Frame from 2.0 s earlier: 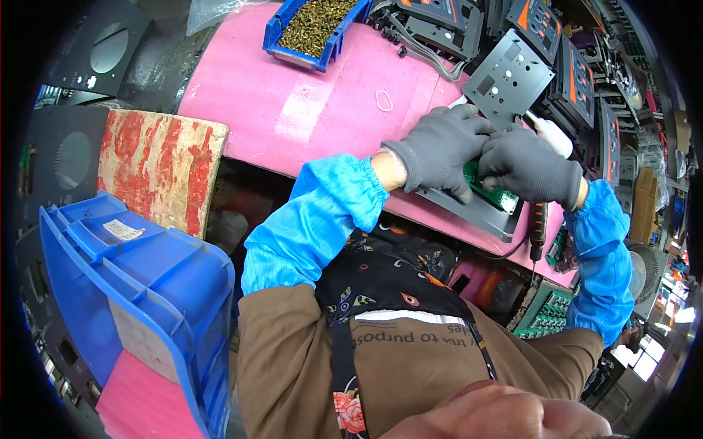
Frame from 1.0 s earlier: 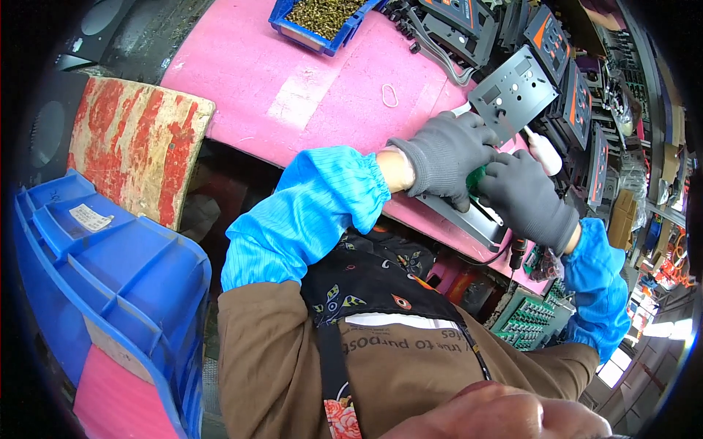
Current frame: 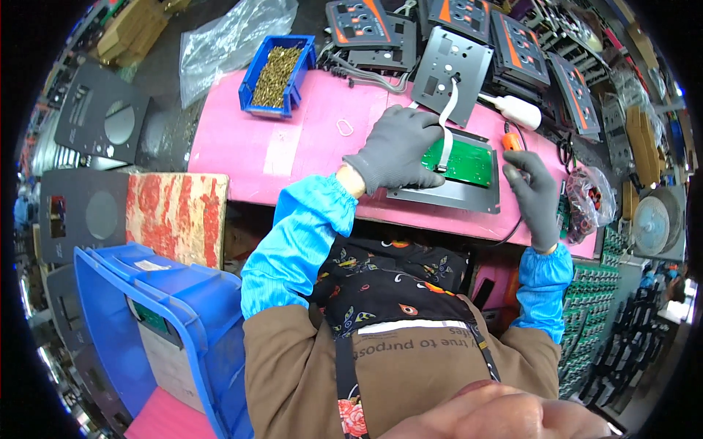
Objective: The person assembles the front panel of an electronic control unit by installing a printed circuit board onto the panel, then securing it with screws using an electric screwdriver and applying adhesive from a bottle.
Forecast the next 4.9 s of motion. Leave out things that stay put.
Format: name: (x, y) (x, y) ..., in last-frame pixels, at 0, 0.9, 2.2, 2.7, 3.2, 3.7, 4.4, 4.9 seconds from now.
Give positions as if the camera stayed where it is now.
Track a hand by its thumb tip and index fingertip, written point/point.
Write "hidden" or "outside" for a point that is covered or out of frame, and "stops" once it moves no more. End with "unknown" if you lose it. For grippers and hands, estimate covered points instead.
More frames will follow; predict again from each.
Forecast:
grey and orange control panel with circuit board and ribbon cable: (448, 171) (460, 113) (466, 141) (464, 143) (404, 100) (341, 139) (340, 166) (347, 172)
white glue bottle: (516, 111) (504, 105) (525, 138) (524, 136) (561, 112) (531, 119) stops
left hand: (436, 179)/(436, 136) (422, 130)/(425, 132) (443, 161)/(424, 133) (441, 164)/(420, 129) (367, 136)/(387, 129) (322, 156)/(374, 140) (340, 180)/(367, 163) (380, 263)/(379, 269)
right hand: (509, 171)/(508, 159) (517, 121)/(516, 95) (565, 155)/(559, 121) (561, 158)/(557, 121) (574, 134)/(587, 111) (496, 139)/(507, 108) (439, 192)/(427, 132) (362, 205)/(371, 201)

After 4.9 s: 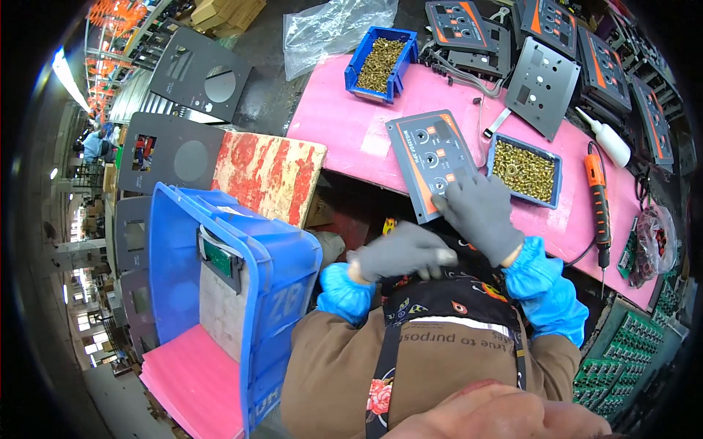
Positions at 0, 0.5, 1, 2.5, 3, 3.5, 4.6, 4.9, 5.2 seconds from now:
grey and orange control panel with circuit board and ribbon cable: (435, 162) (429, 162) (427, 153) stops
left hand: (450, 256)/(448, 264) (406, 141)/(404, 134) (420, 164)/(430, 148) (411, 154)/(412, 147) (413, 154)/(415, 147) (471, 151)/(468, 122) (522, 159)/(512, 134) (485, 151)/(475, 136) (473, 160)/(462, 146)
right hand: (444, 198)/(453, 196) (445, 180)/(448, 180) (467, 162)/(465, 155) (632, 179)/(633, 162) (602, 157)/(600, 139) (604, 146)/(601, 124) (519, 107)/(502, 95) (508, 115)/(493, 102) (476, 155)/(465, 135)

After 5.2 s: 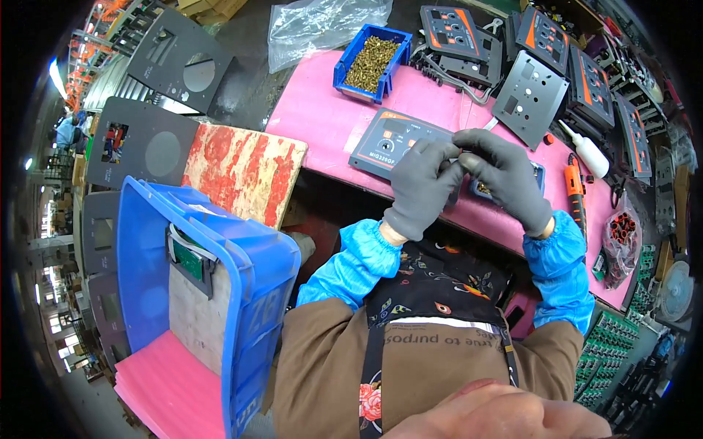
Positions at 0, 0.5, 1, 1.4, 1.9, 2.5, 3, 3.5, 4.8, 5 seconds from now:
red and black knob: (463, 149) (450, 158) (438, 165) (440, 166) (440, 168) (444, 164) (439, 165) stops
red and black knob: hidden hidden hidden hidden hidden hidden (407, 231) hidden (419, 155) (419, 156)
left hand: (465, 165)/(454, 151) (425, 185)/(428, 210) (429, 185)/(434, 211) (430, 187)/(436, 212) (431, 186)/(437, 209) (429, 183)/(432, 208) (413, 206)/(422, 201) (425, 203)/(435, 194) (413, 180)/(427, 191) (413, 180)/(427, 192)
right hand: (469, 161)/(460, 140) (455, 173)/(440, 157) (450, 174)/(442, 160) (449, 175)/(443, 163) (447, 176)/(443, 166) (437, 149)/(455, 157) (443, 169)/(447, 160) (427, 220)/(404, 203) (427, 159)/(415, 149) (428, 160)/(418, 149)

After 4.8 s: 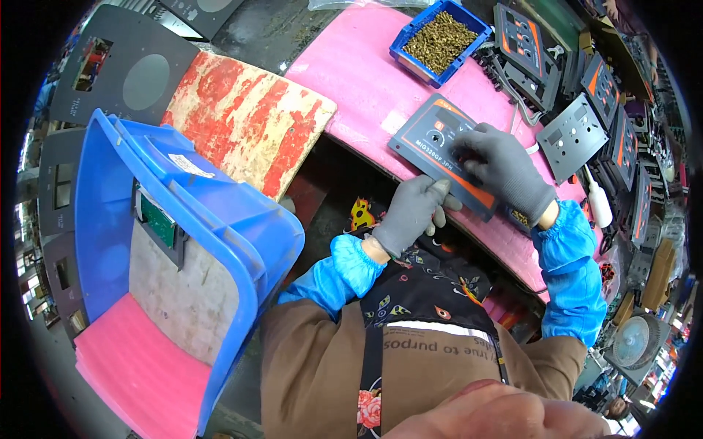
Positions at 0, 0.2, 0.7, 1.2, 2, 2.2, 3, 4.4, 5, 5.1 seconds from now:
left hand: (446, 180)/(454, 194) (446, 180)/(454, 194) (447, 180)/(455, 193) (442, 208)/(443, 185) (429, 162)/(442, 168) (430, 163)/(441, 170) (431, 165)/(442, 171) (427, 159)/(436, 168) stops
right hand: (469, 164)/(459, 148) (469, 165)/(461, 149) (468, 167)/(460, 149) (437, 215)/(426, 192) (451, 143)/(449, 122) (451, 137)/(446, 120) (449, 144)/(438, 128) (442, 142)/(435, 126) stops

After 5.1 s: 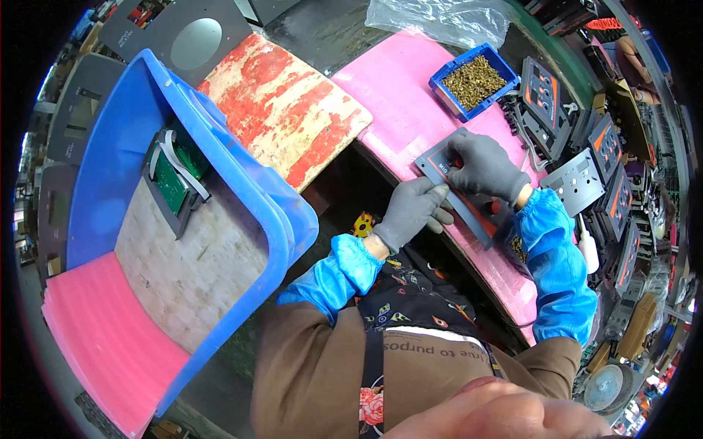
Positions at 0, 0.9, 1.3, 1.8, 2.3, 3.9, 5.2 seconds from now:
grey and orange control panel with circuit board and ribbon cable: (469, 185) (361, 195) (106, 216) (162, 181) (188, 176) hidden hidden
red and black knob: (493, 205) outside hidden hidden hidden hidden hidden
red and black knob: (456, 164) (300, 350) hidden hidden hidden hidden hidden
grey and orange front panel: (540, 93) (540, 93) (540, 93) (540, 93) (540, 93) (545, 55) (555, 312)
left hand: (444, 185)/(450, 195) (254, 379)/(264, 343) (97, 194)/(89, 192) (144, 161)/(142, 160) (175, 190)/(176, 194) (530, 26)/(530, 25) (564, 277)/(552, 278)
right hand: (453, 173)/(454, 157) (615, 187)/(632, 160) (587, 210)/(604, 181) (571, 259)/(579, 242) (570, 289)/(578, 270) (524, 394)/(528, 392) (542, 356)/(541, 338)

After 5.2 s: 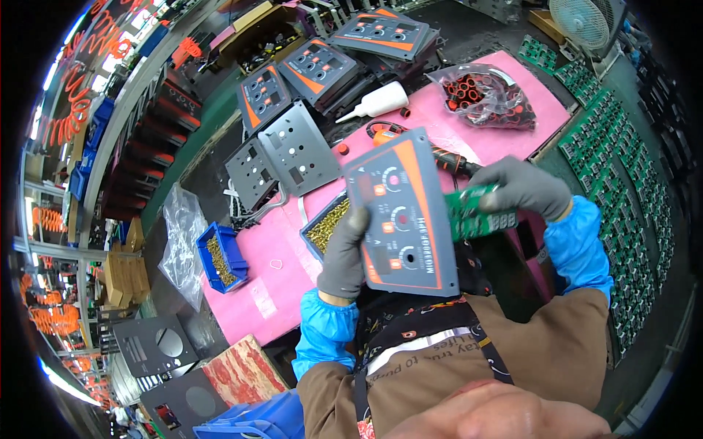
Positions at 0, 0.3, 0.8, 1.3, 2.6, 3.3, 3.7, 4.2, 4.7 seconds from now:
grey and orange front panel: (401, 216) (389, 221) (386, 217) (358, 195) (366, 226) (322, 223) (349, 229) (351, 223) (351, 223)
green circuit board with digit display: (479, 213) (448, 205) (446, 188) (433, 215) hidden (311, 206) (343, 220) (346, 214) (346, 214)
left hand: (352, 211)/(378, 197) (352, 225)/(367, 211) (345, 221)/(359, 204) (312, 219)/(332, 201) unknown
right hand: (484, 208)/(468, 196) (463, 187)/(426, 168) (459, 143)/(418, 162) (413, 191)/(398, 188) (382, 233)/(372, 223) (352, 231)/(320, 218) (362, 244)/(332, 246) (380, 206)/(357, 174) (425, 149)/(412, 119)

